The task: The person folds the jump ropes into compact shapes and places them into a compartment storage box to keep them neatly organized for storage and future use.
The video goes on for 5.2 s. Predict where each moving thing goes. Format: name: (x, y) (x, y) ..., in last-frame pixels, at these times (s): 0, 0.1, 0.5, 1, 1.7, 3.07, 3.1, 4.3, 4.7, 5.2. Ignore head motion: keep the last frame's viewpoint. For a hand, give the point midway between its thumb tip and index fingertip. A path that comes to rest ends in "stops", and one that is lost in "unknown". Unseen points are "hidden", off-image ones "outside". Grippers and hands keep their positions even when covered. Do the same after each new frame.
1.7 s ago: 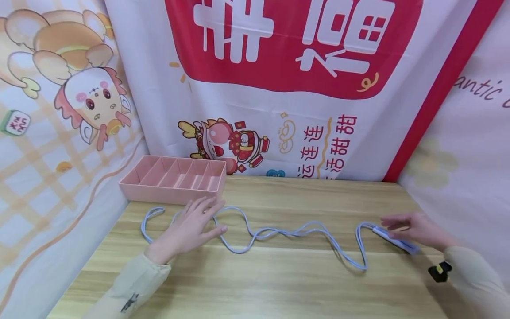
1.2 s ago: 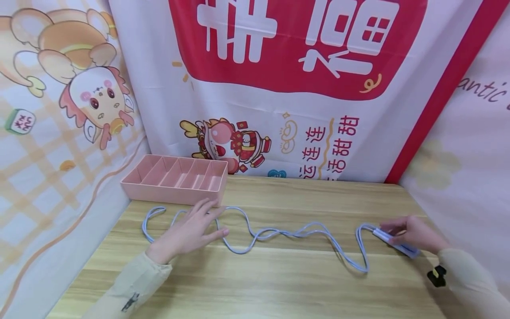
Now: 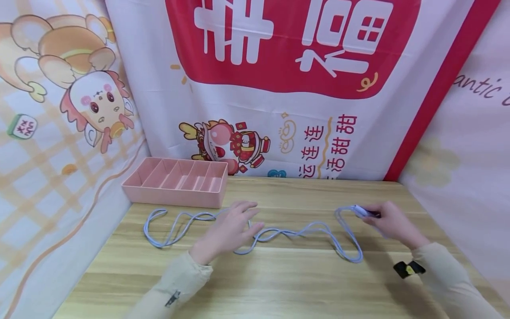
light blue jump rope: (279, 231) (279, 231) (304, 246) (293, 212) (288, 213) (276, 217) (276, 217) (275, 221) (277, 230) (279, 231)
left hand: (259, 217) (266, 214) (297, 211) (289, 222) (273, 219) (251, 226) (251, 226) (272, 228) (278, 246) (279, 250)
right hand: (356, 215) (350, 213) (324, 215) (314, 218) (329, 219) (330, 217) (331, 216) (290, 233) (287, 232) (285, 231)

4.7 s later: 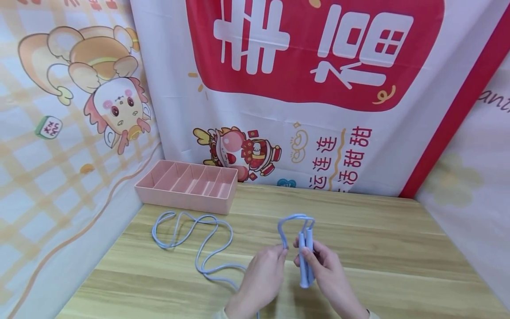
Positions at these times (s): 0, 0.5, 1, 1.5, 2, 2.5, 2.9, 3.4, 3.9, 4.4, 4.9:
light blue jump rope: (284, 241) (287, 242) (287, 241) (294, 242) (299, 242) (301, 242) (303, 242) (308, 244) (301, 245) (291, 258) (305, 263)
left hand: (284, 258) (285, 262) (284, 257) (293, 256) (293, 262) (291, 259) (292, 259) (283, 255) (275, 239) (291, 244) (303, 261)
right hand: (294, 243) (292, 243) (291, 243) (290, 245) (293, 246) (296, 245) (295, 250) (303, 251) (300, 260) (296, 276) (300, 269)

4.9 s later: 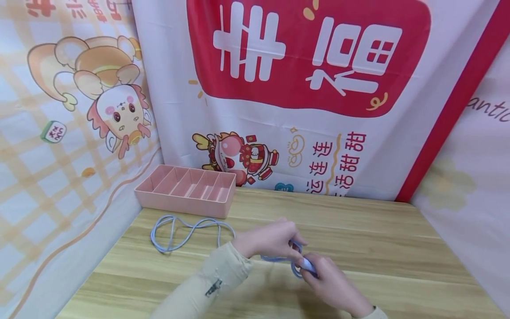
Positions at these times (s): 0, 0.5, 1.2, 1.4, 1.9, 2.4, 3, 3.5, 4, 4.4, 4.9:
light blue jump rope: (301, 263) (309, 260) (307, 250) (307, 248) (302, 246) (302, 246) (299, 246) (301, 245) (303, 245) (304, 245) (302, 249)
left hand: (299, 261) (304, 253) (302, 249) (295, 249) (291, 252) (290, 253) (287, 251) (289, 252) (292, 253) (296, 256) (289, 260)
right hand: (297, 269) (297, 265) (297, 254) (298, 252) (294, 255) (294, 252) (294, 253) (296, 254) (295, 249) (294, 250) (292, 255)

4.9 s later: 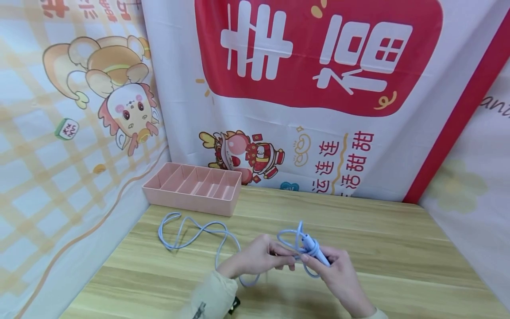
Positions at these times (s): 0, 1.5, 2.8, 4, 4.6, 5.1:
light blue jump rope: (308, 248) (297, 266) (310, 243) (311, 244) stops
left hand: (294, 259) (295, 257) (302, 246) (301, 256) (301, 259) (298, 259)
right hand: (297, 254) (295, 278) (302, 255) stops

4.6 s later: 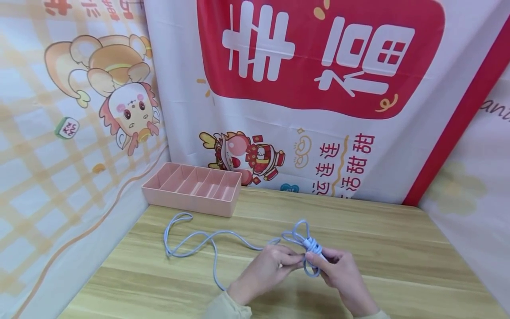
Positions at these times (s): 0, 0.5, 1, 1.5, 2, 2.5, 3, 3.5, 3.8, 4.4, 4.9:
light blue jump rope: (310, 246) (313, 249) (310, 256) (301, 265) (312, 258) (320, 253) (321, 244) (318, 243) (315, 244) (311, 245) (310, 245)
left hand: (302, 261) (298, 262) (289, 256) (293, 255) (304, 247) (315, 243) (314, 244) (309, 248) (302, 254) (294, 255) (293, 256)
right hand: (303, 252) (304, 254) (302, 260) (295, 272) (302, 265) (308, 255) (311, 249) (310, 247) (306, 249) (304, 252) (303, 256)

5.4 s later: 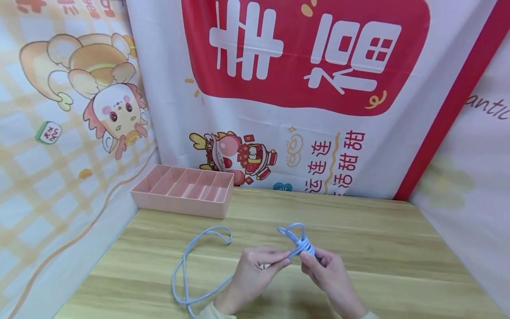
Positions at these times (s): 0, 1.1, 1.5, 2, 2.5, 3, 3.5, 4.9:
light blue jump rope: (303, 246) (305, 248) (306, 248) (308, 247) (309, 249) (312, 249) (312, 249) (316, 244)
left hand: (287, 258) (289, 263) (293, 265) (293, 263) (288, 262) (292, 261) (283, 253) (306, 243)
right hand: (296, 256) (294, 257) (292, 256) (295, 258) (294, 257) (297, 253) (299, 254) (307, 251)

